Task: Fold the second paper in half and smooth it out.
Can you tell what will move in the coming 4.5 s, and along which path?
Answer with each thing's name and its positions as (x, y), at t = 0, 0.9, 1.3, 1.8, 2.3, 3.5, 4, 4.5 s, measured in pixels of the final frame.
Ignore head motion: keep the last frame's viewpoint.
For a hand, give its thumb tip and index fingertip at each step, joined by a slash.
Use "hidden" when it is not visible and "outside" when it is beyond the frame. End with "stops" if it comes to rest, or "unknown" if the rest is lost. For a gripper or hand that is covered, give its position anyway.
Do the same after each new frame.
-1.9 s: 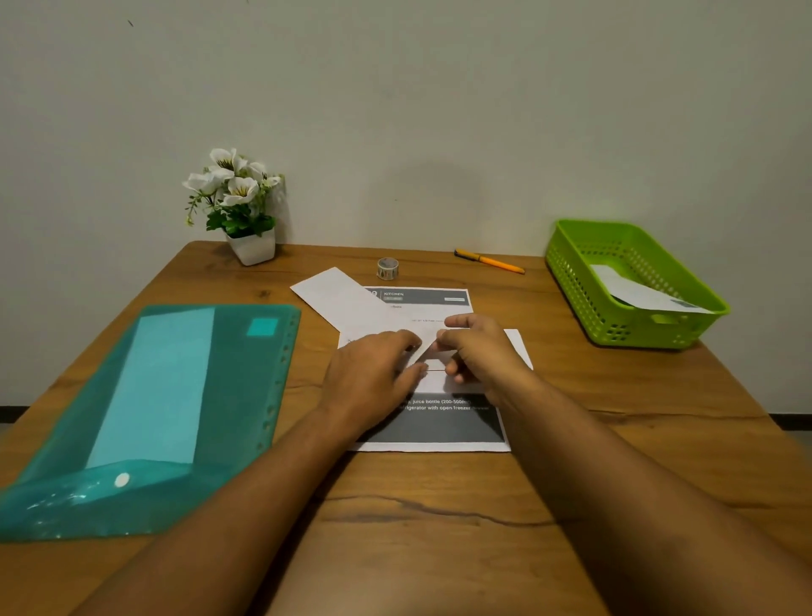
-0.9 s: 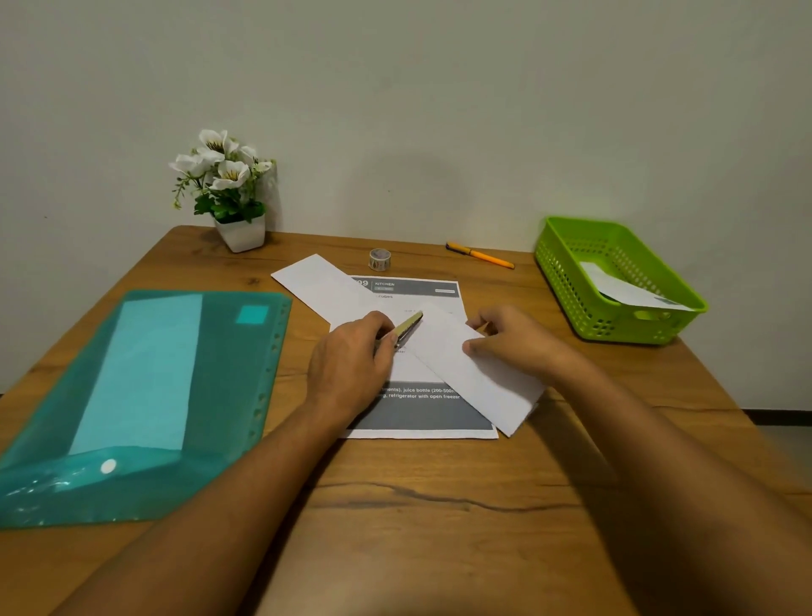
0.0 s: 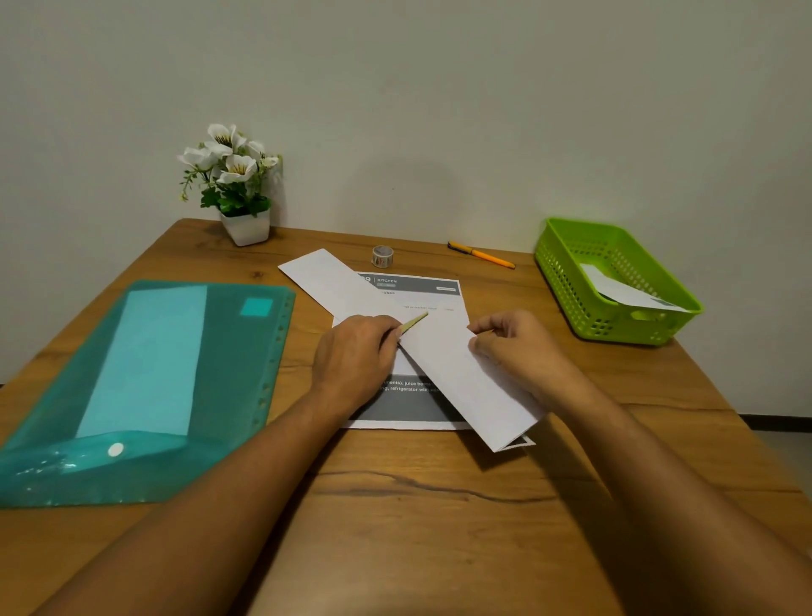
white envelope: (343, 288) (344, 289) (355, 290) (364, 291) (364, 289) (380, 270) (416, 200) (420, 243)
folded white paper: (472, 378) (438, 364) (431, 360) (419, 350) (414, 342) hidden hidden hidden
left hand: (397, 323)/(399, 322) (397, 325)/(399, 324) (399, 329)/(401, 329) (399, 327)/(403, 326) (394, 321)/(396, 323) (382, 294)/(386, 276) (381, 149)/(390, 148) (400, 197)/(405, 190)
right hand: (474, 344)/(463, 338) (425, 336)/(436, 324) (447, 353)/(450, 333) (434, 357)/(445, 331) (419, 351)/(440, 333) (442, 281)/(429, 284) (488, 77)/(474, 100) (467, 220)/(466, 219)

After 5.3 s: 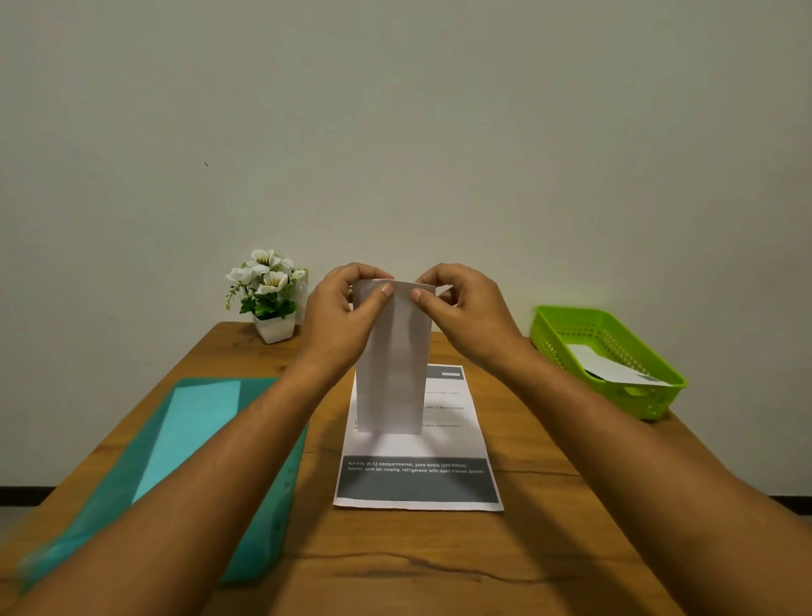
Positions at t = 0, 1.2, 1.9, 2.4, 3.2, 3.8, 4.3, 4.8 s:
white envelope: (392, 356) (440, 387) (455, 434) (442, 429) (450, 438) (455, 441) (444, 439) (436, 442)
left hand: (386, 281)/(386, 276) (370, 327)/(369, 330) (410, 447)/(390, 394) (377, 424)/(375, 401) (356, 453)/(356, 435) stops
right hand: (416, 287)/(416, 291) (442, 347)/(436, 329) (444, 389)/(430, 382) (427, 387)/(410, 383) (357, 426)/(347, 424) (358, 443)/(344, 428) (368, 435)/(358, 420) (380, 426)/(364, 413)

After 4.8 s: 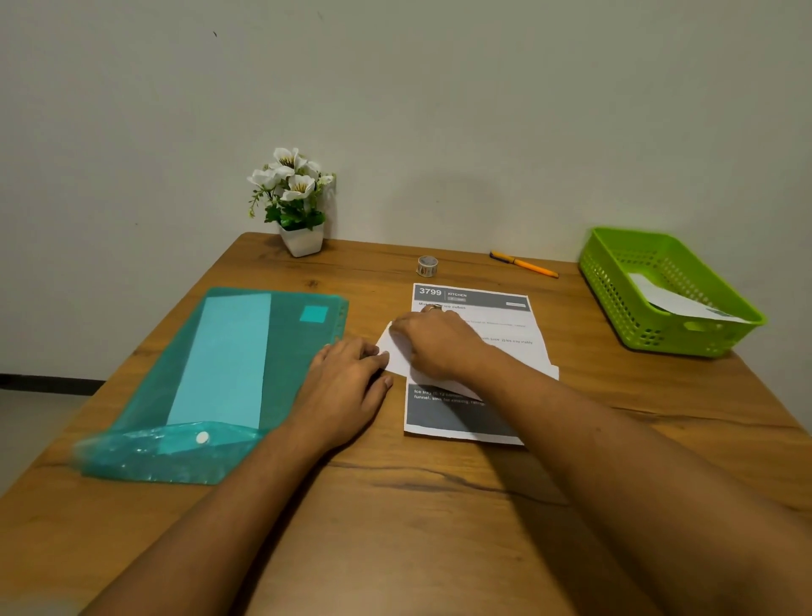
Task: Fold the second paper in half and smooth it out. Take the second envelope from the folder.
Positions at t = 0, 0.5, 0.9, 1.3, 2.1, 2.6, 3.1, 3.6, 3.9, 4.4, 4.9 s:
small tape roll: (428, 265) (428, 265) (428, 265) (428, 265) (428, 265) (428, 265) (428, 265) (428, 265) (430, 266) (485, 310) (479, 340)
left hand: (388, 374)/(387, 356) (389, 374)/(387, 356) (397, 380)/(378, 371) (399, 364)/(385, 348) (395, 369)/(384, 353) (404, 342)/(398, 327) (437, 364)/(415, 322) (434, 301)/(425, 273) (429, 271)/(433, 266) (486, 311)/(483, 316) (477, 344)/(474, 349)
right hand: (415, 347)/(398, 333) (414, 353)/(395, 332) (413, 352)/(391, 324) (409, 351)/(394, 329) (396, 344)/(388, 326) (406, 360)/(401, 341) (481, 353)/(498, 319) (502, 352)/(516, 320) (504, 352)/(517, 320) (503, 352)/(518, 320) (490, 352)/(495, 338)

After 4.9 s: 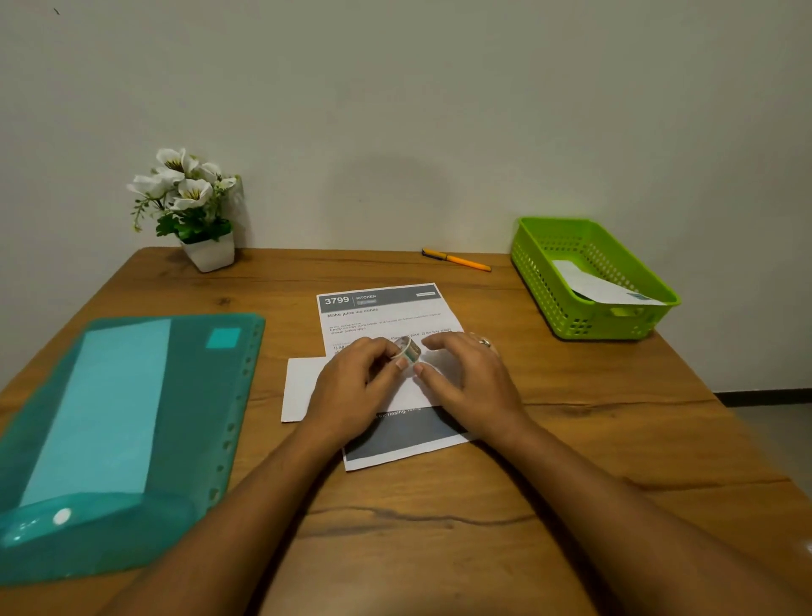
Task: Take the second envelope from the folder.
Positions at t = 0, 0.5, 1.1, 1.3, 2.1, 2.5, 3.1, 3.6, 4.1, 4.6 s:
left hand: (403, 355)/(402, 361) (405, 356)/(407, 359) (405, 362)/(408, 361) (408, 359)/(408, 366) (400, 359)/(408, 355) (412, 364)/(408, 362) (417, 359)/(407, 368) (408, 361)/(402, 363) (405, 358)/(393, 360) (405, 353)/(402, 338)
right hand: (419, 363)/(424, 346) (423, 362)/(422, 341) (419, 364)/(422, 348) (420, 363)/(421, 352) (423, 362)/(420, 362) (426, 363)/(429, 367) (441, 352)/(439, 356) (454, 345)/(449, 346) (436, 355)/(436, 358) (449, 346)/(446, 350)

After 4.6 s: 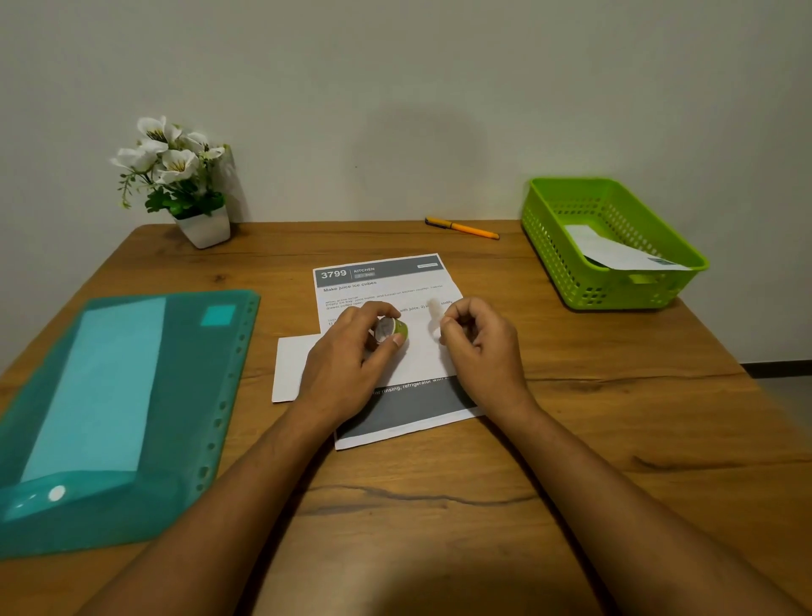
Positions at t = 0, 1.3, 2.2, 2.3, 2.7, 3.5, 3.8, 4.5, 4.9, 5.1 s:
small tape roll: (391, 330) (388, 332) (391, 335) (393, 335) (388, 338) (390, 350) (390, 349) (374, 333) (366, 324) (358, 324)
piece of clear tape: (435, 315) (405, 320) (408, 332) (408, 333) (409, 338) (416, 343) (418, 343) (424, 331) (430, 324) (431, 321)
left hand: (400, 329)/(397, 312) (397, 335)/(392, 283) (402, 336)/(401, 289) (402, 338)/(407, 298) (398, 337)/(400, 318) (405, 350)/(403, 336) (404, 352)/(404, 338) (387, 320)/(388, 333) (386, 326)/(378, 301) (375, 325)/(369, 302)
right hand: (447, 320)/(444, 324) (421, 342)/(417, 342) (418, 344)/(412, 338) (419, 344)/(414, 339) (422, 345)/(414, 342) (422, 336)/(424, 341) (428, 337)/(427, 343) (433, 328)/(429, 328) (442, 323)/(432, 323) (443, 321)/(434, 321)

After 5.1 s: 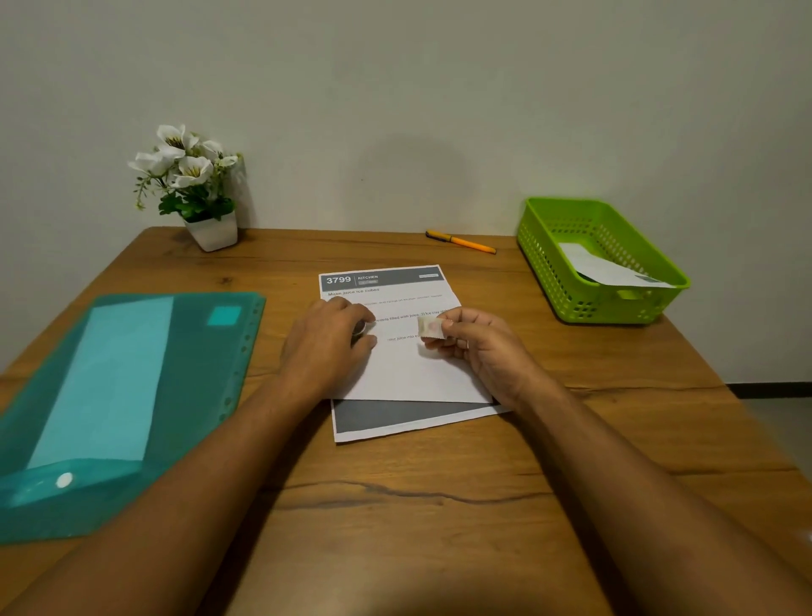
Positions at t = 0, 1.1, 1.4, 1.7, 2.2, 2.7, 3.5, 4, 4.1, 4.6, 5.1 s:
small tape roll: (360, 328) hidden hidden hidden (348, 332) stops
piece of clear tape: (431, 326) (413, 321) (407, 321) (433, 300) (432, 307) (356, 334) (362, 328) (356, 332) (357, 332) (351, 335) (351, 336)
left hand: (376, 330)/(371, 307) (395, 320)/(395, 326) (390, 322)/(390, 325) (363, 317)/(368, 318) (359, 313)/(362, 317) (314, 303)/(315, 311) (339, 312)/(345, 319) (332, 310)/(337, 321) (334, 310)/(339, 322) (330, 324)/(349, 330) (341, 323)/(345, 323)
right hand: (442, 327)/(434, 327) (422, 317)/(421, 322) (421, 316)/(417, 312) (447, 294)/(444, 292) (441, 307)/(438, 306) (367, 324)/(355, 323) (369, 319)/(354, 314) (367, 323)/(350, 312) (366, 324)/(349, 313) (361, 325)/(347, 314) (359, 326)/(344, 319)

